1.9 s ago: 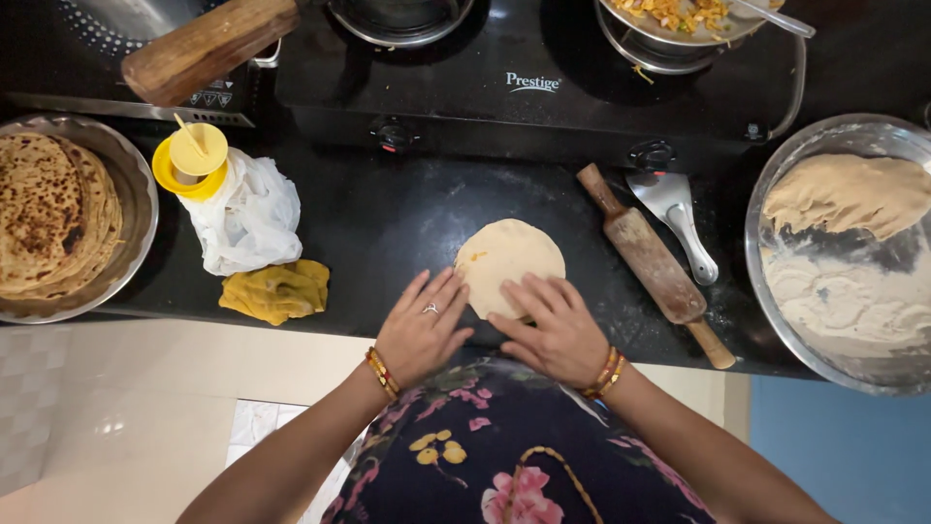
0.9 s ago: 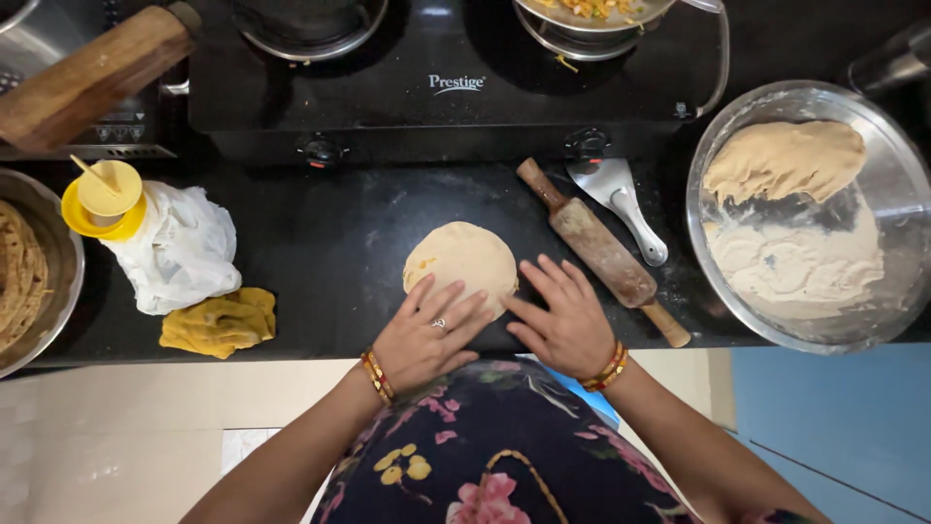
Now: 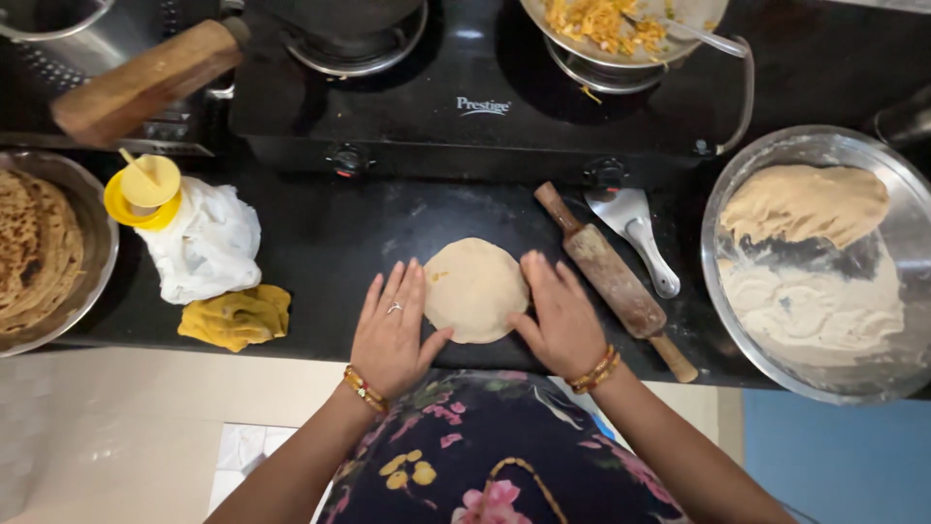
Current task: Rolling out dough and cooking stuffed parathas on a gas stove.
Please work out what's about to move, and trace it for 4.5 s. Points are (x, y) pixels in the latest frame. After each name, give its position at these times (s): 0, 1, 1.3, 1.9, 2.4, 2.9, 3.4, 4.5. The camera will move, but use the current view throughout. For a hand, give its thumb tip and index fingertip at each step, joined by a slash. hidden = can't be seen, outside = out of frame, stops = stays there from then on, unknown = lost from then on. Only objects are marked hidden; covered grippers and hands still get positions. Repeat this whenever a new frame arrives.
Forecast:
raw stuffed paratha: (474, 290) (473, 289) (469, 285) (491, 272) (476, 292) (476, 292) (476, 292) (444, 296)
left hand: (451, 329)/(418, 268) (429, 292)/(397, 239) (443, 325)/(418, 265) (413, 320)/(387, 266) (430, 310)/(415, 258) (409, 305)/(384, 272) (427, 315)/(409, 268) (408, 301)/(391, 271)
right hand: (505, 321)/(524, 258) (451, 293)/(445, 235) (444, 277)/(441, 222) (411, 317)/(417, 253) (782, 302)/(829, 290) (770, 327)/(768, 320) (780, 279)/(824, 264) (443, 315)/(448, 252)

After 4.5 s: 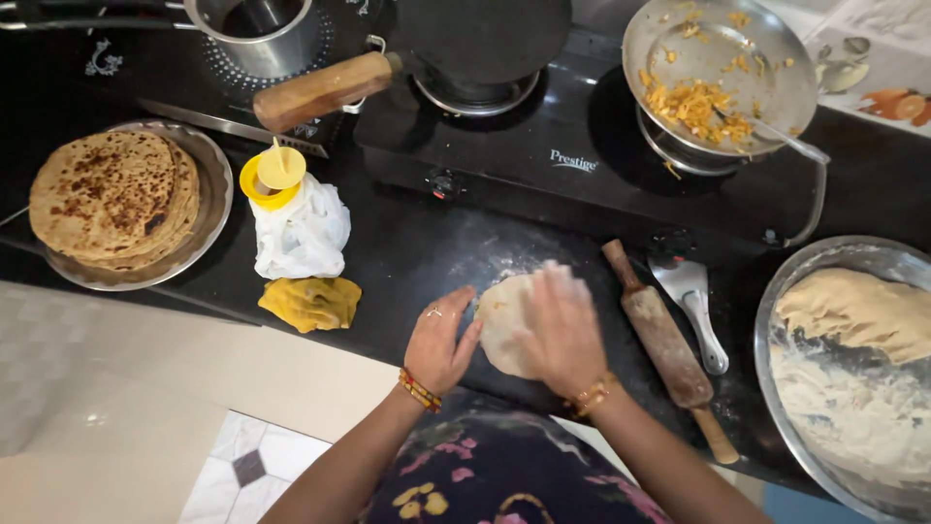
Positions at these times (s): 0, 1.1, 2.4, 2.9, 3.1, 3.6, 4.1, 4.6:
raw stuffed paratha: (516, 325) (520, 327) (510, 300) (524, 321) (526, 328) (503, 320) stops
wooden rolling pin: (668, 346) (668, 346) (668, 346) (668, 346) (668, 344) (608, 339) (513, 329) (514, 305)
left hand: (479, 323)/(469, 291) (518, 307)/(520, 295) (422, 327)/(426, 308) (510, 343)/(490, 279) (521, 335)/(492, 274) (484, 291)/(462, 223) (435, 311)/(447, 282) (442, 274)/(442, 259)
right hand: (507, 343)/(523, 286) (552, 332)/(550, 314) (511, 302)/(539, 246) (552, 317)/(590, 267) (644, 346)/(693, 307) (631, 379)/(653, 329) (588, 348)/(580, 312) (587, 323)/(587, 298)

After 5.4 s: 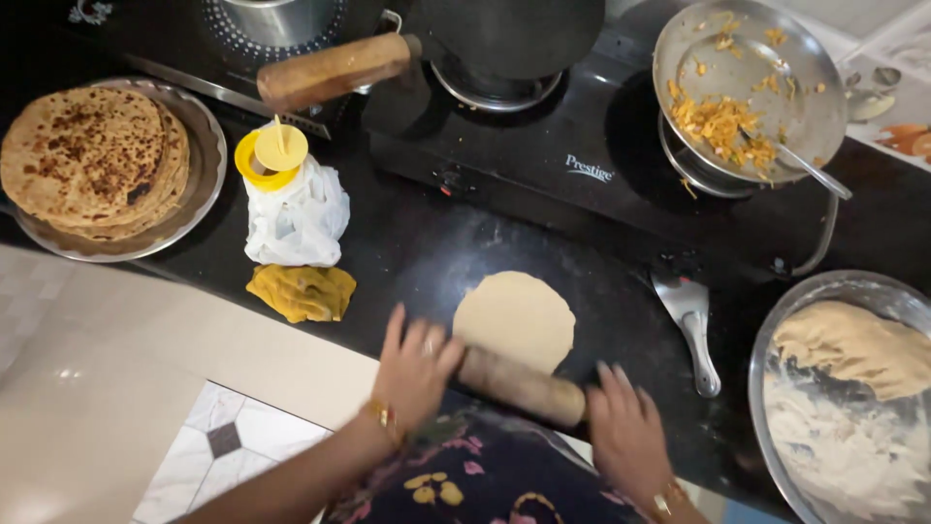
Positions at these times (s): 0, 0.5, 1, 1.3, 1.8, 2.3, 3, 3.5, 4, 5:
raw stuffed paratha: (514, 325) (514, 325) (514, 325) (497, 352) (484, 299) (484, 299) (494, 304) (496, 323) (469, 275) (513, 322)
wooden rolling pin: (519, 386) (508, 363) (498, 297) (500, 355) (491, 286) (492, 303) (652, 359) (617, 267) (617, 267) (522, 373)
left hand: (453, 348)/(456, 318) (438, 332)/(436, 315) (429, 265)/(428, 247) (420, 339)/(431, 303) (418, 269)/(422, 251) (417, 300)/(423, 270) (475, 257)/(470, 241) (459, 308)/(447, 301) (460, 335)/(463, 328) (452, 350)/(464, 321)
right hand: (598, 413)/(593, 388) (579, 387)/(575, 359) (573, 314)/(572, 290) (582, 384)/(584, 361) (576, 318)/(575, 300) (587, 325)/(588, 309) (667, 413)/(698, 395) (518, 297)/(514, 279) (526, 308)/(513, 305) (597, 410)/(599, 380)

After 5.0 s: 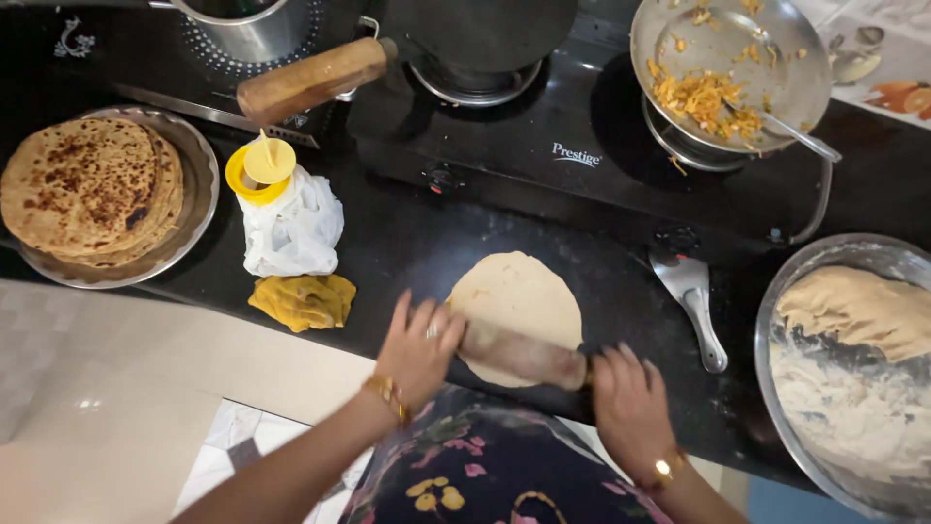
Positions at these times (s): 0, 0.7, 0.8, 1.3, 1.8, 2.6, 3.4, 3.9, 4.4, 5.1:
raw stuffed paratha: (514, 316) (514, 316) (514, 316) (507, 311) (505, 331) (476, 209) (474, 280) (461, 275) (486, 243) (563, 5)
wooden rolling pin: (521, 354) (520, 264) (507, 321) (654, 340) (646, 340) stops
left hand: (450, 339)/(460, 310) (431, 248)/(435, 215) (419, 306)/(423, 279) (482, 253)/(475, 230) (491, 294)/(489, 289) (423, 242)/(461, 219) (443, 237)/(484, 203) (456, 248)/(468, 203) (455, 237)/(481, 198) (380, 238)/(356, 195)
right hand: (600, 385)/(598, 354) (590, 294)/(593, 276) (583, 348)/(581, 327) (679, 420)/(693, 402) (527, 307)/(528, 256) (462, 292)/(438, 277) (477, 285)/(469, 202) (488, 240)/(482, 196) (497, 245)/(502, 188) outside

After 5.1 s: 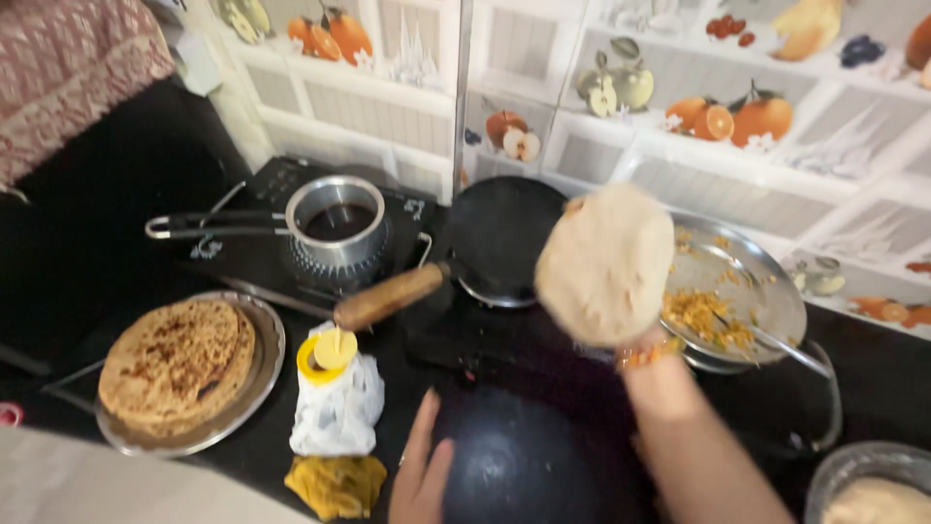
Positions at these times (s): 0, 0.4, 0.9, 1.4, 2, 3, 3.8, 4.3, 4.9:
raw stuffed paratha: (607, 268) (520, 247) (534, 257) stops
left hand: (447, 448)/(428, 401) (406, 468)/(386, 431) (553, 517)/(554, 498) outside outside/(801, 519) outside outside outside outside
right hand: (634, 229)/(602, 206) (503, 267)/(500, 237) outside outside outside outside outside outside outside

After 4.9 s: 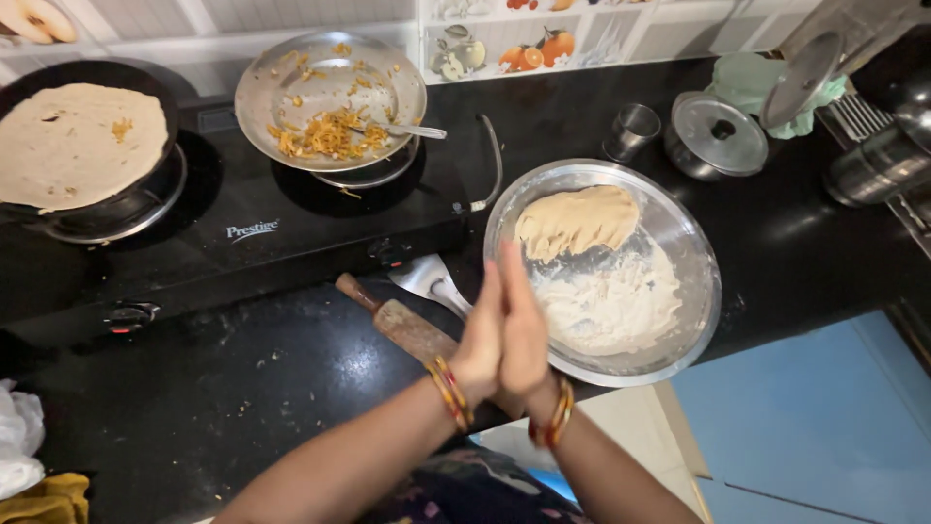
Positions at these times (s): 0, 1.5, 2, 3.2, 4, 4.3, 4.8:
small dough ball: hidden (528, 265) (540, 242) hidden (363, 371) (286, 431) (277, 422)
left hand: (482, 263)/(526, 262) (541, 376)/(547, 360) (539, 370)/(546, 355) (470, 261)/(499, 253) (314, 314)/(383, 299) (232, 380)/(301, 355) (232, 373)/(291, 356)
right hand: (507, 293)/(518, 246) (531, 281)/(528, 262) (544, 247)/(547, 232) (484, 279)/(481, 234) (357, 212)/(342, 200) (351, 205)/(342, 204) (346, 125)/(337, 90)

